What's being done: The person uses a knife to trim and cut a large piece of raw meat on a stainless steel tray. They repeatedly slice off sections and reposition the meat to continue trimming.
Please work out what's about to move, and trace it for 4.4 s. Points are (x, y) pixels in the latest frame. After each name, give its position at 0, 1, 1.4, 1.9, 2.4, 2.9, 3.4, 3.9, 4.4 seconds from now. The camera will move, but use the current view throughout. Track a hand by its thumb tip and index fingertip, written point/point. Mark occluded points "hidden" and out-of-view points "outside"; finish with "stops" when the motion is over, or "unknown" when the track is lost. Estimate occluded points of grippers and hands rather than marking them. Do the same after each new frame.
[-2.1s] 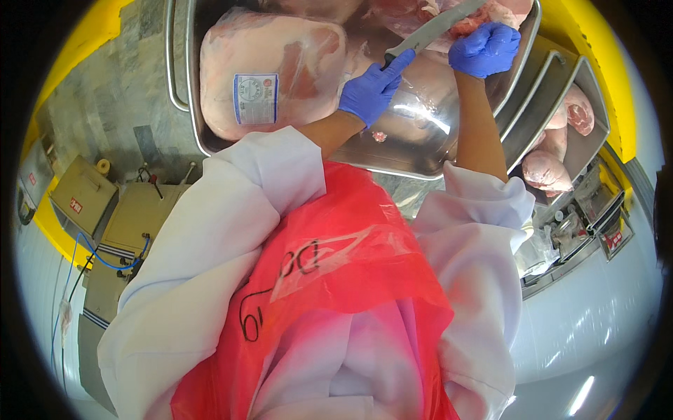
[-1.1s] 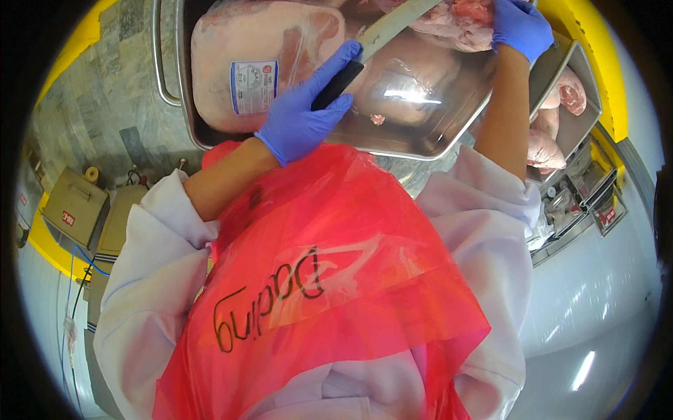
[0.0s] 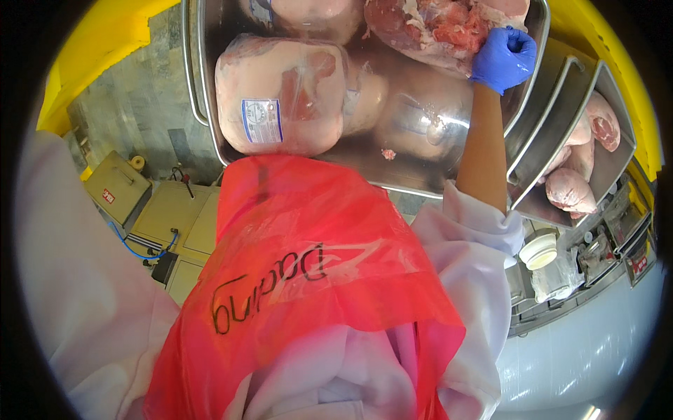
black-handled butcher knife: (421, 29) hidden hidden hidden (398, 60) (406, 62) (405, 49) (389, 53) (369, 70)
large unwrapped piece of raw meat: (446, 25) (440, 18) (433, 19) (440, 24) (435, 20) (445, 14) (449, 16) (447, 30) (446, 23)
left hand: (254, 1)/outside (443, 133)/(430, 83) (333, 84)/(336, 16) (368, 13)/outside (376, 116)/(376, 64) (391, 112)/(385, 75) (392, 94)/(386, 61) (379, 97)/(372, 61) (354, 117)/(347, 81)
right hand: (498, 27)/(503, 34) (488, 13)/(490, 20) (490, 13)/(491, 19) (495, 18)/(498, 24) (486, 12)/(494, 22) (496, 16)/(499, 26) (506, 18)/(506, 23) (494, 12)/(513, 9) (528, 37)/(528, 34)

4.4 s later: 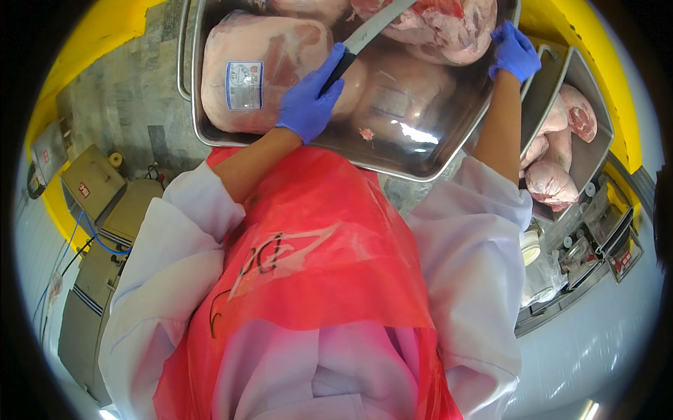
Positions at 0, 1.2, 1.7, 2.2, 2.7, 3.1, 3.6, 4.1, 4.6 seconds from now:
black-handled butcher knife: (357, 41) hidden outside (403, 41) (377, 39) (339, 19) (298, 5) hidden hidden
left hand: (339, 85)/(336, 49) outside outside (398, 98)/(403, 52) (363, 84)/(376, 49) (314, 57)/(328, 23) (300, 14)/(287, 8) (302, 6)/(293, 3) (300, 7)/(290, 4)
right hand: (505, 27)/(506, 25) (458, 9)/(490, 9) (453, 9)/(486, 5) (453, 8)/(485, 4) (458, 9)/(489, 7) (458, 11)/(487, 6) (458, 9)/(487, 6) (461, 13)/(490, 9) (469, 10)/(492, 7)

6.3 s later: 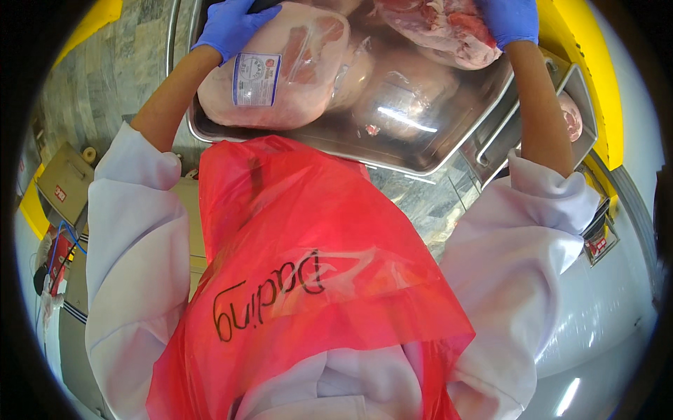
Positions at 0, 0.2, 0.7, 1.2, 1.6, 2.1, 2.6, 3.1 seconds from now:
black-handled butcher knife: (269, 2) (271, 5) (294, 2) hidden hidden hidden hidden outside
left hand: (274, 10)/(261, 3) (276, 11)/(262, 6) (299, 7)/outside outside outside outside unknown
right hand: outside outside/(486, 3) (499, 19)/(504, 15) (514, 26)/(511, 25) (514, 39)/(514, 40) (511, 39)/(508, 37) (509, 37)/(504, 33) (507, 36)/(503, 33)

